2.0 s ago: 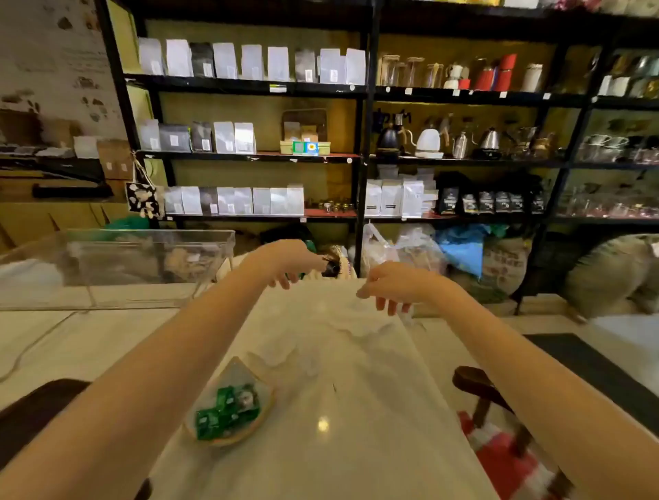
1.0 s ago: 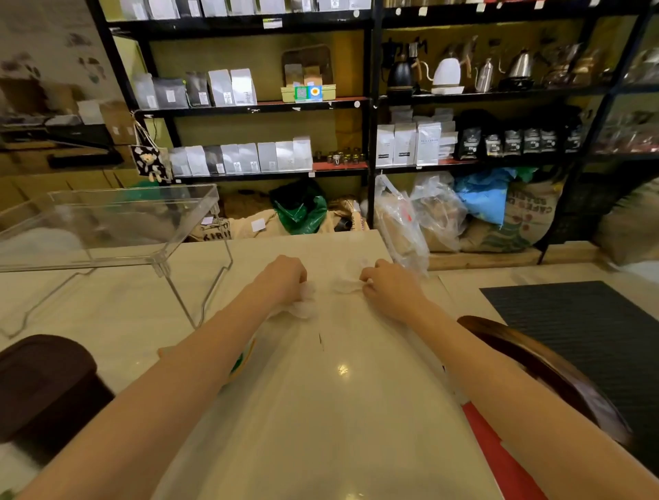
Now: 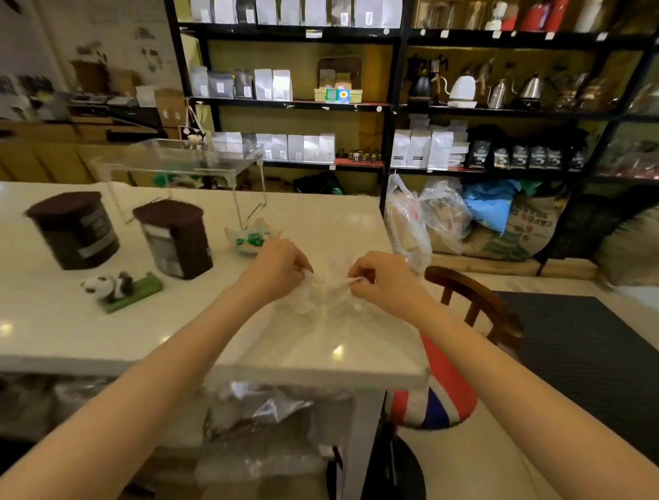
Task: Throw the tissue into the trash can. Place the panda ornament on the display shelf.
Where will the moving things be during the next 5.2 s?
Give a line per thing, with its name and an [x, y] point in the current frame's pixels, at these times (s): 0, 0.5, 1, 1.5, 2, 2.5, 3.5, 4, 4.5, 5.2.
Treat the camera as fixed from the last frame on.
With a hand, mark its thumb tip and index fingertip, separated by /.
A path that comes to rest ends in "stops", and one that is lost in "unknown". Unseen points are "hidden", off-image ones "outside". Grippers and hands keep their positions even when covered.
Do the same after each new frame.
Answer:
crumpled white tissue: [304, 294] outside outside outside outside outside hidden hidden hidden hidden
crumpled white tissue: [339, 278] outside outside outside outside outside hidden hidden hidden hidden
panda ornament on green base: [119, 290] [119, 290] [119, 290] [119, 290] [119, 290] [119, 290] [119, 290] [130, 290] [126, 287] [159, 125]
left hand: [301, 265]/[312, 264] outside/[186, 485] outside outside outside outside [128, 278]/[126, 245] [122, 287]/[114, 270] [117, 284]/[116, 265] [151, 120]/[159, 117]
right hand: [355, 281]/[350, 280] outside outside outside outside outside [162, 277]/[168, 262] [147, 281]/[159, 281] [148, 275]/[160, 289] [180, 123]/[190, 142]

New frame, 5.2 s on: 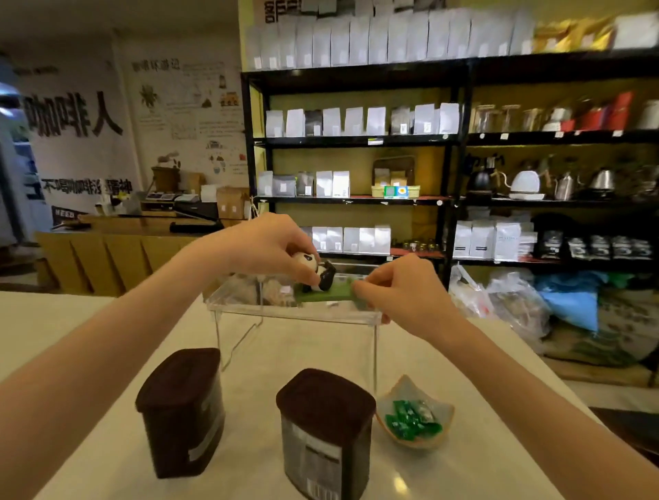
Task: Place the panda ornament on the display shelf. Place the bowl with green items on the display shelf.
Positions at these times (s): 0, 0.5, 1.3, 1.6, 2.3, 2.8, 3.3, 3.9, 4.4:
panda ornament on green base: [322, 279] [349, 254] [361, 270] [361, 272] [374, 278] [354, 266] stops
small bowl with green packets: [414, 418] [414, 418] [414, 418] [414, 418] [414, 418] [410, 416] [422, 425] [450, 366] [389, 281]
left hand: [325, 280]/[323, 269] [346, 250]/[349, 242] [357, 267]/[360, 256] [356, 268]/[360, 257] [385, 274]/[384, 253] [423, 414]/[442, 365] [392, 439]/[427, 398] [431, 385]/[448, 338] [375, 294]/[390, 252]
right hand: [355, 279]/[361, 301] [362, 253]/[363, 244] [371, 270]/[372, 268] [372, 270]/[372, 268] [418, 337]/[414, 325] [445, 407]/[440, 405] [463, 419]/[449, 418] [480, 345]/[467, 350] [412, 263]/[409, 265]

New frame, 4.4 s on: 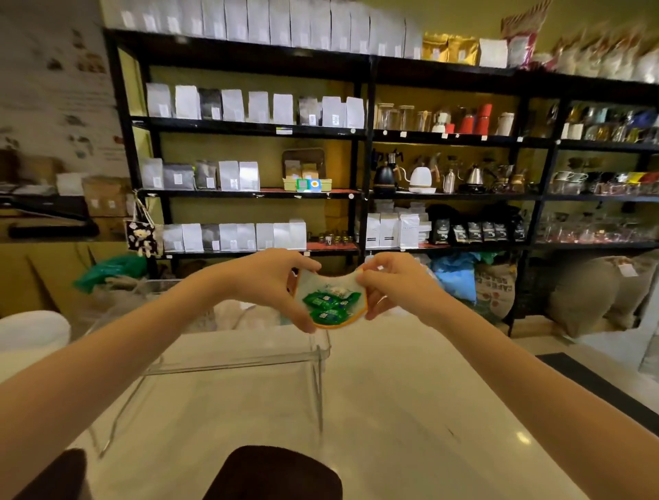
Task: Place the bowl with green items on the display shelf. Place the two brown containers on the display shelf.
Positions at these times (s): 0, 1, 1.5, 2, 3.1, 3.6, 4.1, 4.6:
small bowl with green packets: [331, 302] [287, 302] stops
brown lidded container: [274, 476] [274, 476] [274, 476] [274, 476] [274, 476] [272, 499] [267, 471] [194, 308]
left hand: [318, 323]/[328, 265] [278, 321]/[281, 274] [282, 314]/[273, 280] [282, 311]/[277, 285] [281, 493]/[280, 372] outside/[260, 430] outside/[251, 384] [164, 327]/[167, 228]
right hand: [356, 278]/[354, 281] [307, 283]/[306, 281] [308, 277]/[309, 275] [308, 275]/[308, 271] outside/[308, 433] outside/[302, 455] outside/[301, 412] [175, 326]/[216, 235]

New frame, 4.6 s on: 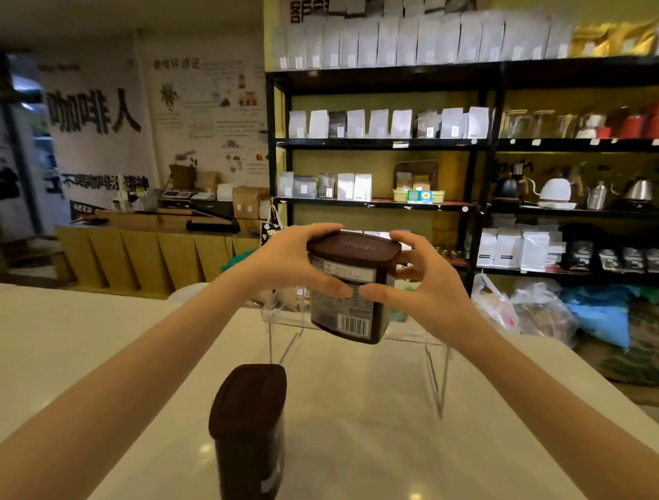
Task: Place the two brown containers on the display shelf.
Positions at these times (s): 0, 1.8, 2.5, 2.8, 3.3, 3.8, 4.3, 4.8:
brown lidded container: [351, 286] [319, 270] [318, 268] [317, 267] [316, 266] [310, 253] stops
left hand: [347, 290]/[347, 222] [314, 261]/[307, 235] [305, 260]/[306, 239] [304, 259]/[307, 237] [298, 252]/[304, 244] [281, 263]/[282, 261] [223, 356]/[241, 312] [240, 472]/[238, 389]
right hand: [360, 288]/[385, 229] [348, 244]/[325, 247] [345, 233]/[324, 247] [346, 235]/[324, 248] [338, 234]/[319, 251] [310, 294]/[308, 274] [287, 451]/[286, 375] [245, 480]/[259, 402]

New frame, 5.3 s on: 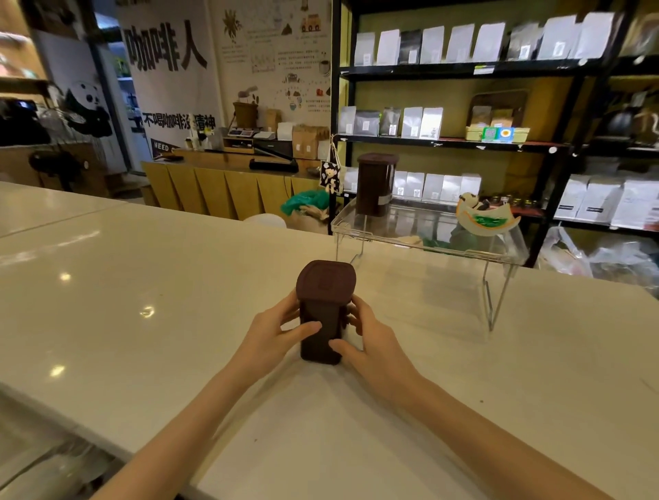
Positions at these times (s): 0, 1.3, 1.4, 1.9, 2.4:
brown lidded container: [324, 311] [405, 209] [406, 211] [414, 211] [418, 206]
left hand: [316, 322]/[317, 283] [397, 194]/[399, 167] [396, 195]/[400, 169] [404, 192]/[408, 178] [410, 186]/[403, 187]
right hand: [330, 334]/[342, 286] [405, 207]/[421, 175] [404, 207]/[420, 178] [411, 207]/[425, 180] [415, 202]/[426, 175]

